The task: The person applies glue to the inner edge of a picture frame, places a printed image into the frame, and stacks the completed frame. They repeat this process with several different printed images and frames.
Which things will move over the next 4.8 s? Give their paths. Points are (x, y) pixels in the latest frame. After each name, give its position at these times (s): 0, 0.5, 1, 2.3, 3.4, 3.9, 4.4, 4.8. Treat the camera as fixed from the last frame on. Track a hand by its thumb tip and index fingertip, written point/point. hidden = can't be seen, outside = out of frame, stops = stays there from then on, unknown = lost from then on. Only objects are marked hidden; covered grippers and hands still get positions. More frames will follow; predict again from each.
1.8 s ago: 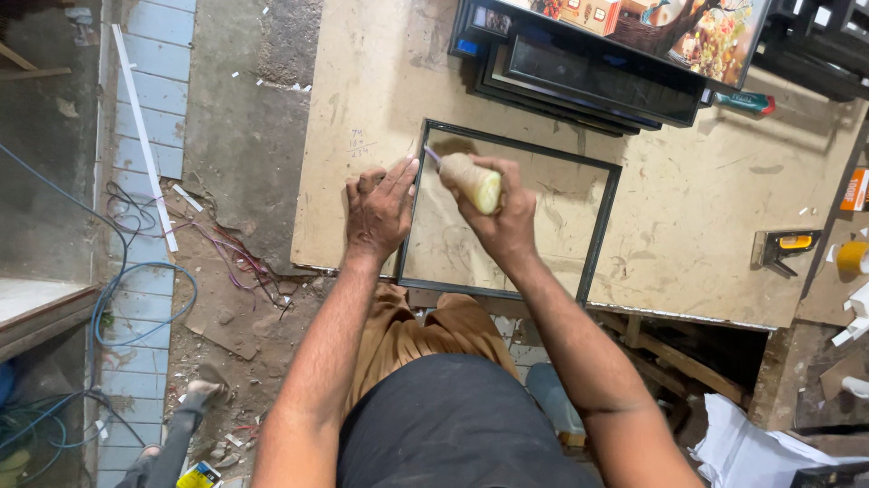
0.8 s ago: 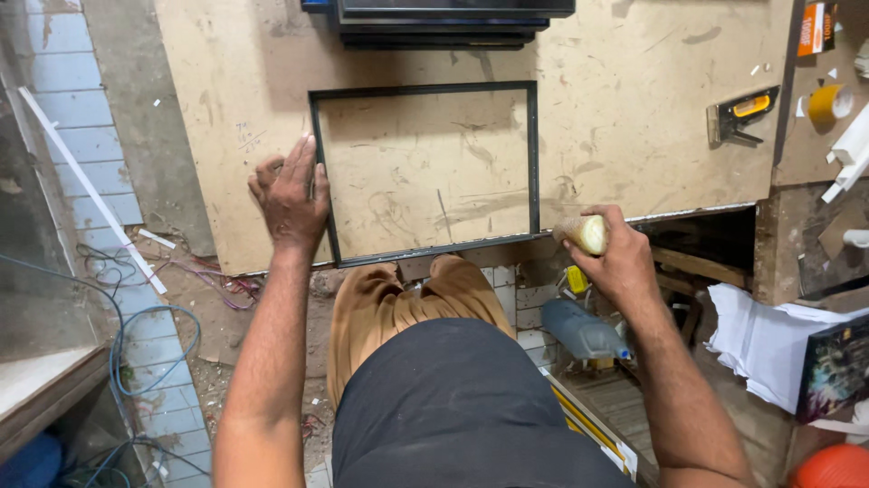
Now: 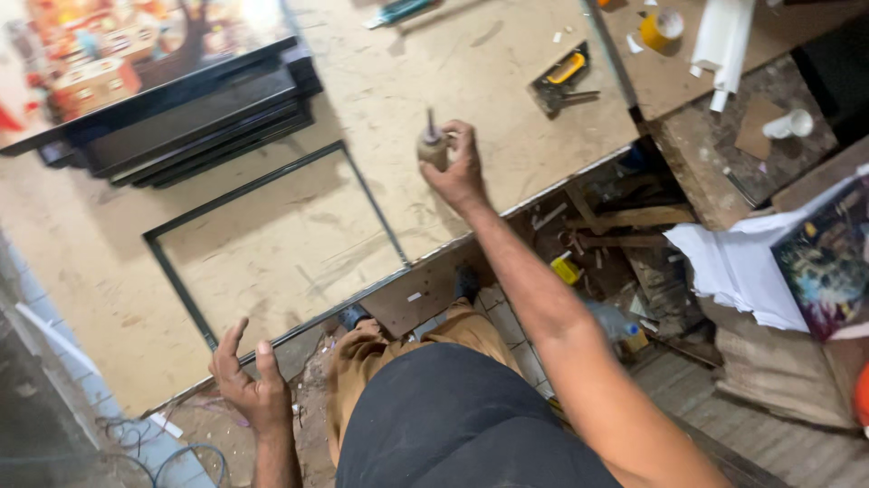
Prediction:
black picture frame: (277, 248) (277, 248) (277, 248) (277, 248) (277, 248) (303, 248) (305, 248) (294, 250)
peacock garden print: (828, 264) (828, 264) (825, 263) (530, 254) (282, 256) (281, 252) (286, 252) (269, 256)
left hand: (265, 342)/(244, 323) (442, 275)/(429, 260) unknown
right hand: (414, 157)/(442, 111) (695, 194)/(779, 171) (751, 291)/(789, 267) (693, 264)/(688, 252) (393, 248)/(389, 218) (392, 246)/(384, 214) (406, 261)/(407, 243) (357, 228)/(350, 189)

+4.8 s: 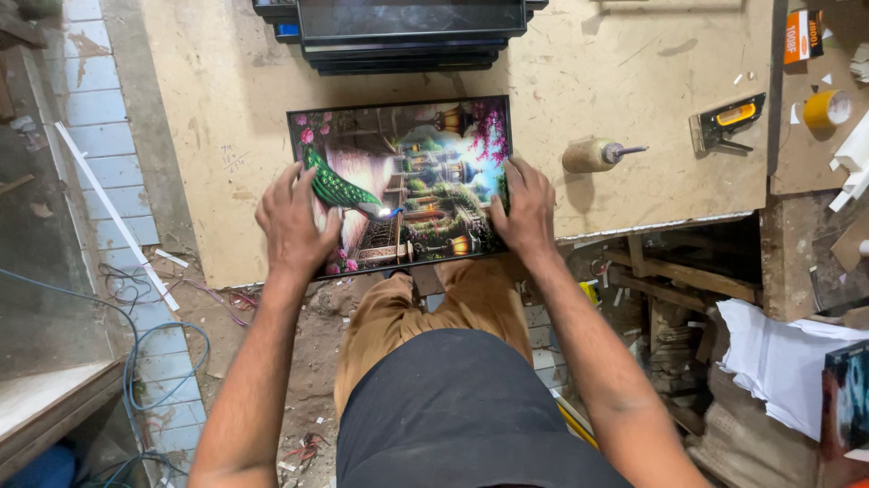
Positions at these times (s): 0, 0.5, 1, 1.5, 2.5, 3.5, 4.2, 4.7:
black picture frame: (405, 186) (407, 185) (409, 189) (408, 202) (448, 200) outside stops
peacock garden print: (405, 186) (406, 191) (410, 191) (409, 201) (448, 200) outside stops
black picture frame: hidden hidden hidden hidden hidden hidden outside (635, 9)
left hand: (336, 212)/(306, 165) (352, 153)/(310, 110) (353, 260)/(298, 237) (315, 265)/(287, 251) (355, 309)/(351, 283) (284, 31)/outside (276, 169)/(260, 149) (446, 212)/(419, 141)
right hand: (493, 191)/(508, 151) (476, 134)/(486, 106) (495, 224)/(518, 199) (473, 267)/(489, 254) (499, 302)/(498, 284) outside outside (520, 234)/(533, 210)

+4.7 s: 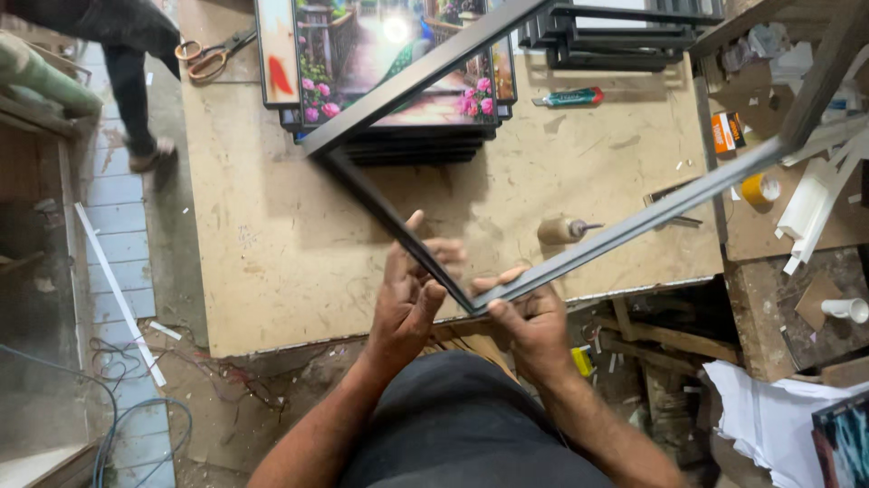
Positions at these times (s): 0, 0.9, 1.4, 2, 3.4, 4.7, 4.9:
glue squeeze bottle: (561, 230) (561, 230) (520, 240) (386, 219) (516, 204) (414, 238) (385, 220)
black picture frame: (570, 129) (388, 263) (412, 269) (425, 260) (424, 270) (433, 255) (434, 254)
left hand: (434, 281)/(411, 224) (313, 310)/(297, 292) (324, 266)/(310, 263) (325, 267)/(311, 233) (320, 269)/(316, 235) (328, 260)/(319, 233) (327, 259)/(320, 231)
right hand: (499, 299)/(509, 278) (516, 289)/(546, 279) (507, 254)/(529, 228) (375, 232)/(386, 198) (495, 203)/(519, 186) (402, 249)/(421, 221) (374, 232)/(392, 204)

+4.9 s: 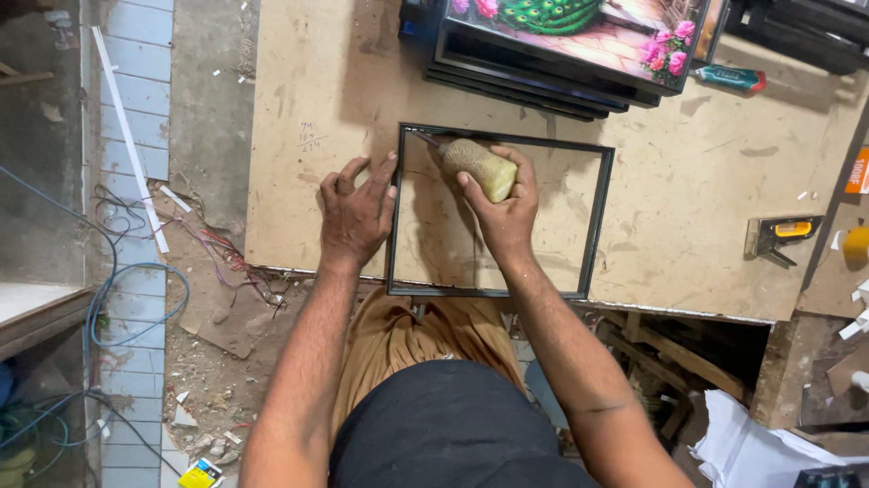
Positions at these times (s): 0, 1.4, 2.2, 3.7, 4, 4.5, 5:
glue squeeze bottle: (477, 167) (565, 298) (672, 282) (668, 232) stops
black picture frame: (498, 213) (490, 213) (456, 192) stops
sea cave print: (835, 479) (835, 479) (835, 479) outside outside outside (523, 342)
left hand: (394, 190)/(394, 155) (394, 191)/(391, 155) (378, 164)/(362, 120) (544, 340)/(546, 328) (659, 399)/(648, 373) (598, 383)/(606, 351) (361, 331)/(357, 316)
right hand: (465, 179)/(494, 151) (557, 309)/(573, 281) (703, 290)/(705, 292) outside outside outside (637, 375)/(638, 378)

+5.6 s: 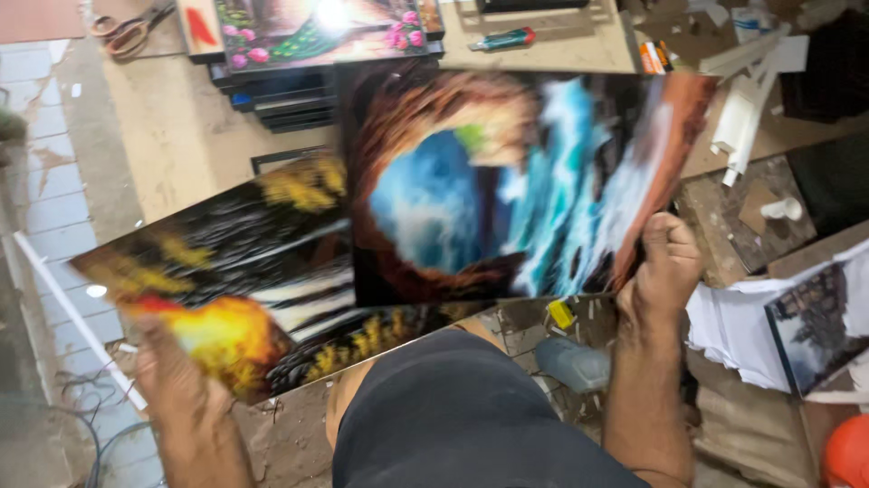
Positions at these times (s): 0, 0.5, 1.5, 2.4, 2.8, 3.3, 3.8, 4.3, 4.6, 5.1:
black picture frame: (346, 210) (346, 210) (346, 210) (346, 210) (362, 218) (365, 220) (365, 215) (365, 213) (367, 216) (347, 218)
sea cave print: (513, 186) (663, 137) (597, 128) stops
waterfall sunset print: (278, 285) (229, 286) (363, 232) (360, 211) (361, 209) (363, 214) (363, 210) (363, 210) (364, 213) (345, 215)
left hand: (146, 324)/(171, 321) (129, 349)/(145, 338) (239, 267)/(247, 264) (288, 269)/(269, 246) (294, 271)/(270, 240) (292, 297)/(274, 285) (314, 205)/(276, 173) (316, 196)/(263, 159) (321, 301)/(272, 287) (250, 325)/(237, 294)
right hand: (655, 215)/(642, 216) (690, 204)/(671, 192) (497, 234)/(482, 215) (456, 226)/(458, 199) (454, 225)/(458, 193) (466, 251)/(470, 234) (428, 171)/(433, 135) (416, 170)/(432, 137) (459, 254)/(472, 234) (475, 263)/(472, 241)

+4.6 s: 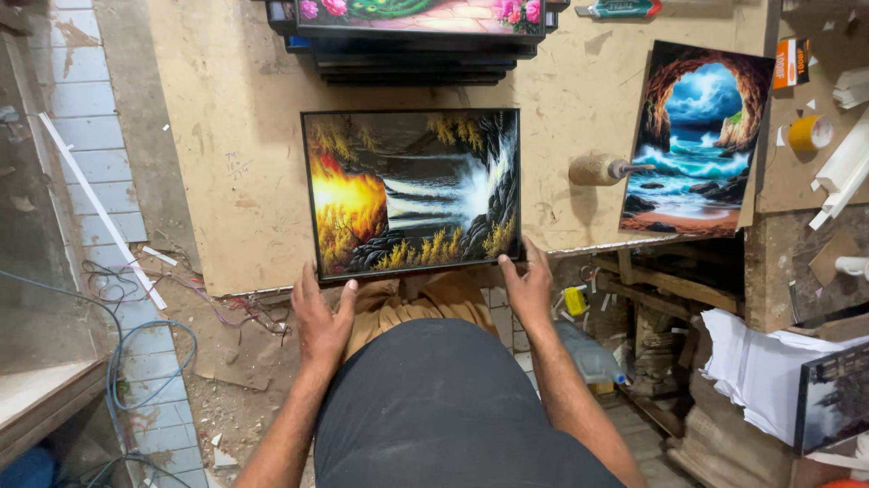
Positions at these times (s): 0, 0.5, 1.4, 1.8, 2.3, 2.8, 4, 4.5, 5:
glue squeeze bottle: (597, 169) (597, 169) (597, 169) (597, 169) (597, 169) hidden (575, 188) (473, 182) (367, 152)
black picture frame: (414, 194) (399, 206) outside stops
waterfall sunset print: (414, 194) (399, 207) outside stops
black picture frame: hidden hidden hidden outside outside (816, 45) (409, 206) (407, 204) (397, 196)
left hand: (354, 283)/(305, 258) (281, 309)/(271, 270) outside (227, 236)/(229, 230) (206, 230)/(203, 213) (416, 220)/(391, 117) (319, 200)/(299, 180) (318, 181)/(295, 152) (312, 179)/(292, 146)
right hand: (504, 256)/(523, 236) (527, 286)/(527, 258) outside outside outside outside (551, 196)/(582, 177) (450, 192)/(491, 165) (335, 162)/(360, 128)

